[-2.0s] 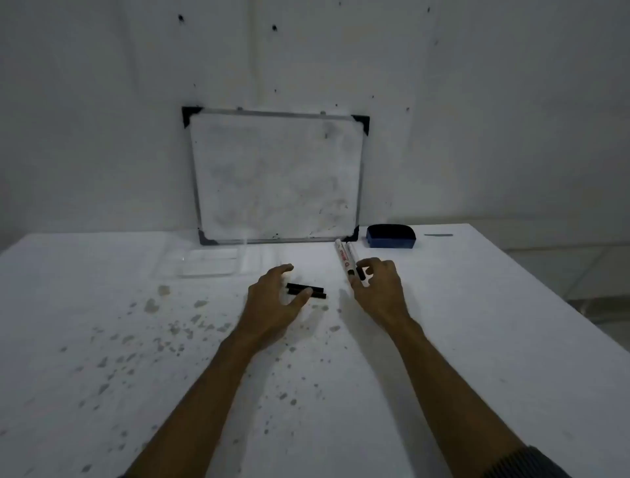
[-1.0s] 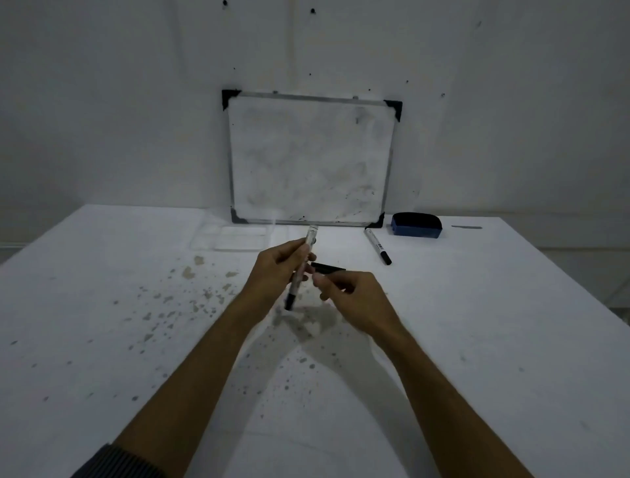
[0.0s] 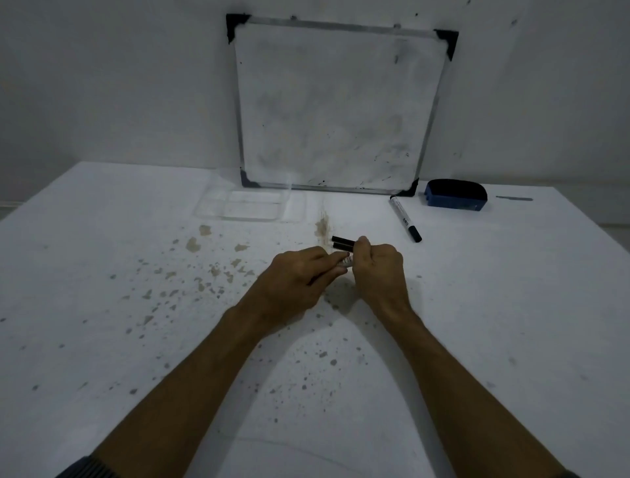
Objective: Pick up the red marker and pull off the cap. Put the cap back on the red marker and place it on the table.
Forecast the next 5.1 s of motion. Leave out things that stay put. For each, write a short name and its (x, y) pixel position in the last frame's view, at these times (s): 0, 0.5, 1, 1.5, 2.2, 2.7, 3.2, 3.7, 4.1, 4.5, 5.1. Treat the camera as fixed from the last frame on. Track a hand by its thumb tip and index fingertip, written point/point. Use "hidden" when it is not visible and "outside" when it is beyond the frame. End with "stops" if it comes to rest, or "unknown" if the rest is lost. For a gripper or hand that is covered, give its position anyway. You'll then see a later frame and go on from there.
white marker with red label: (333, 267) (323, 272) (328, 274) (326, 275) (294, 272) (302, 242) (351, 236) (336, 235) (321, 244) (350, 232) (336, 260)
gray ink cartridge: hidden hidden hidden hidden hidden hidden hidden hidden hidden (286, 260) (281, 238)
small whitish marker end cap: (348, 261) (347, 264) (346, 267) (344, 269) (341, 266) hidden hidden hidden hidden (314, 277) (314, 277)
left hand: (342, 264)/(347, 248) (336, 270)/(342, 253) (336, 273)/(341, 261) (332, 263)/(342, 281) (292, 235)/(305, 249) (277, 224)/(291, 237) (308, 237)/(322, 242) (289, 241)/(323, 242) (293, 238)/(325, 242) (297, 239)/(312, 242) (288, 236)/(290, 228)
right hand: (363, 235)/(360, 270) (353, 242)/(353, 274) (350, 233)/(353, 274) (355, 237)/(350, 260) (339, 267)/(345, 257) (332, 254)/(336, 235) (355, 232)/(340, 238) (331, 236)/(330, 232) (318, 238)/(320, 235) (356, 228)/(351, 228) (335, 263)/(345, 255)

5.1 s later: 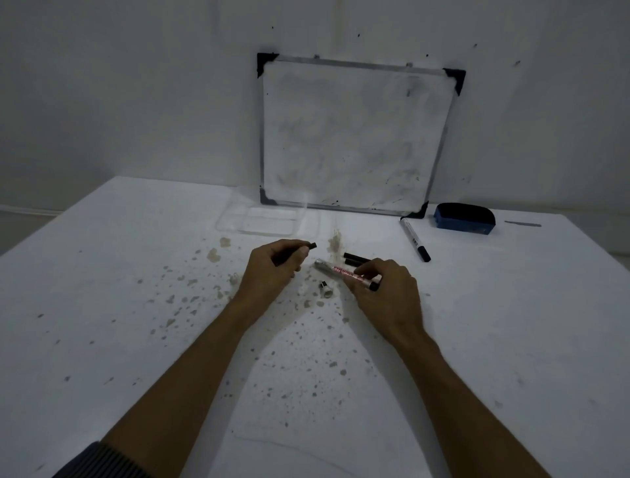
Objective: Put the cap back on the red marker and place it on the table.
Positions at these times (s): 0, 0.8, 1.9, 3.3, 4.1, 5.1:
white marker with red label: (348, 275) (367, 290) (348, 276) (311, 276) (310, 280) (319, 271)
black ink cartridge: (355, 263) (355, 263) (355, 263) (358, 243) (343, 268) hidden
gray ink cartridge: (297, 251) (266, 187) (269, 229) stops
small whitish marker end cap: (326, 289) (326, 289) (326, 289) (326, 289) (326, 289) (345, 256)
left hand: (303, 250)/(305, 243) (262, 190)/(262, 187) (326, 258)/(324, 248) (321, 259)/(331, 245) (313, 274)/(323, 263) (316, 268)/(329, 258)
right hand: (346, 277)/(356, 271) (283, 273)/(309, 263) (353, 281)/(357, 276) (373, 249)/(364, 250) (360, 257)/(352, 254) (356, 256)/(348, 249)

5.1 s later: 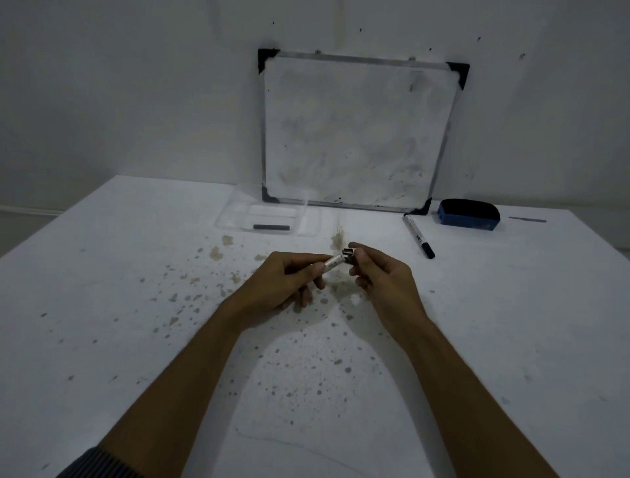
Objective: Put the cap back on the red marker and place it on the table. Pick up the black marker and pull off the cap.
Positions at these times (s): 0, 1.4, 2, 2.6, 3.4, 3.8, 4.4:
white marker with red label: (323, 268) (325, 270) (393, 247) (451, 234) (446, 236) stops
white marker with black label: (419, 237) (419, 237) (419, 237) (419, 237) (409, 223) (365, 240) (348, 271)
small whitish marker end cap: (348, 253) (340, 261) (377, 208) (431, 222) stops
small black marker end cap: (406, 216) (406, 216) (406, 216) (406, 216) (397, 202) (366, 198) (371, 266)
left hand: (320, 265)/(332, 256) (323, 264)/(335, 258) (380, 218)/(383, 227) (402, 276)/(387, 255) (385, 233)/(383, 227) (365, 215)/(371, 217) (349, 271)/(359, 255)
right hand: (359, 253)/(351, 246) (350, 255)/(344, 246) (381, 251)/(396, 240) (451, 245)/(453, 249) (421, 235)/(426, 241) (368, 258)/(362, 265) (384, 236)/(368, 273)

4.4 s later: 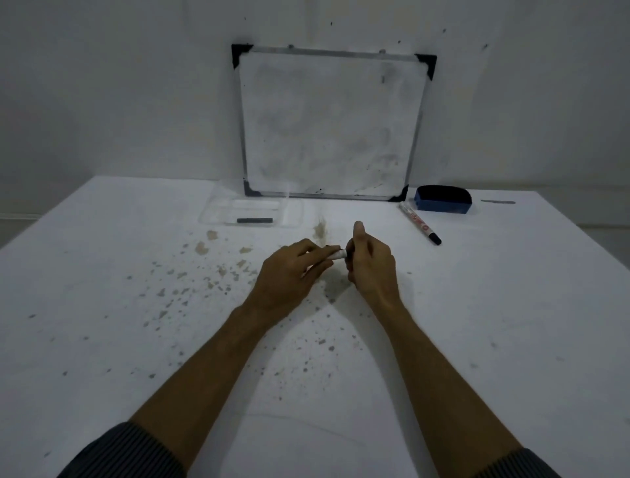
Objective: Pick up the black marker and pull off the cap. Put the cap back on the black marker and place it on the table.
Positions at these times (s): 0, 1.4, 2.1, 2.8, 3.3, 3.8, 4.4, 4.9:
white marker with black label: (327, 259) (314, 272) (324, 268) (289, 248) (288, 256) (332, 239) (317, 250) (323, 244)
small black marker end cap: (348, 253) hidden hidden (333, 262) (329, 266) stops
left hand: (328, 259)/(337, 243) (318, 264)/(325, 277) (329, 264)/(338, 253) (294, 242)/(300, 242) (290, 229)/(301, 236) (285, 236)/(313, 241) (293, 249)/(321, 247) (299, 244)/(324, 248)
right hand: (359, 224)/(346, 260) (337, 244)/(340, 272) (350, 244)/(348, 273) (334, 258)/(337, 255) (331, 236)/(330, 230) (346, 231)/(334, 237) (313, 242)/(312, 243) (321, 237)/(321, 236)

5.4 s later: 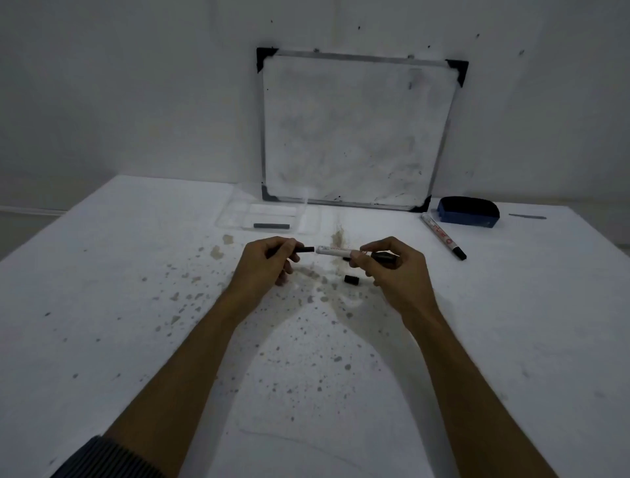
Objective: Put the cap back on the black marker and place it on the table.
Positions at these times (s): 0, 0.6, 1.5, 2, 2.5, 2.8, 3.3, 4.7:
white marker with black label: (354, 254) (329, 279) (331, 283) (331, 283) (336, 287) (324, 274) (309, 256) (317, 263)
black ink cartridge: (348, 259) hidden hidden hidden (353, 260) (353, 242) (337, 236) (339, 247)
black and white ink cartridge: (295, 249) (309, 262) (271, 209) (272, 215) stops
left hand: (289, 242)/(301, 247) (303, 251)/(308, 248) (255, 252)/(234, 235) (275, 242)/(258, 233) (329, 282)/(334, 272) (324, 275)/(326, 267) (304, 236)/(316, 241) (324, 252)/(328, 274)
right hand: (357, 252)/(363, 251) (321, 267)/(333, 251) (281, 200)/(285, 199) (306, 213)/(305, 213) (369, 262)/(368, 256) (366, 249)/(363, 248) (356, 241)/(349, 241) (349, 245)/(344, 238)

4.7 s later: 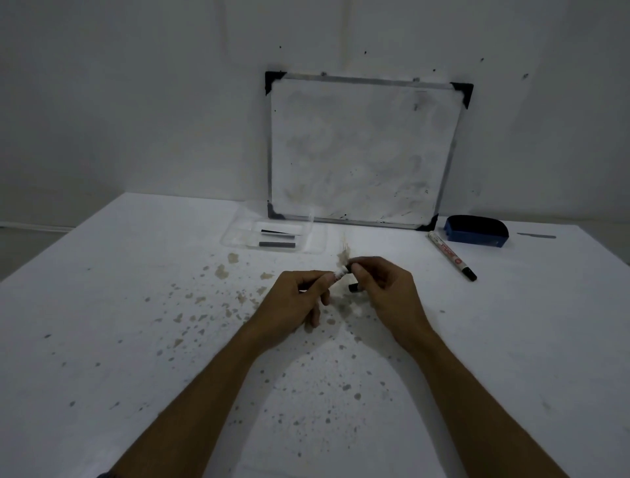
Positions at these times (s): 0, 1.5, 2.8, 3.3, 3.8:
white marker with black label: (325, 285) (331, 282) (343, 287) (419, 272) (443, 252)
small black marker end cap: (354, 288) (355, 266) (335, 245) (409, 241) (430, 236)
left hand: (332, 273)/(336, 296) (335, 278)/(342, 270) (336, 256)/(348, 268) (408, 243)/(414, 266) (399, 280)/(396, 267)
right hand: (357, 266)/(352, 259) (364, 264)/(357, 257) (377, 274)/(376, 267) (424, 288)/(430, 280) (448, 262)/(457, 259)

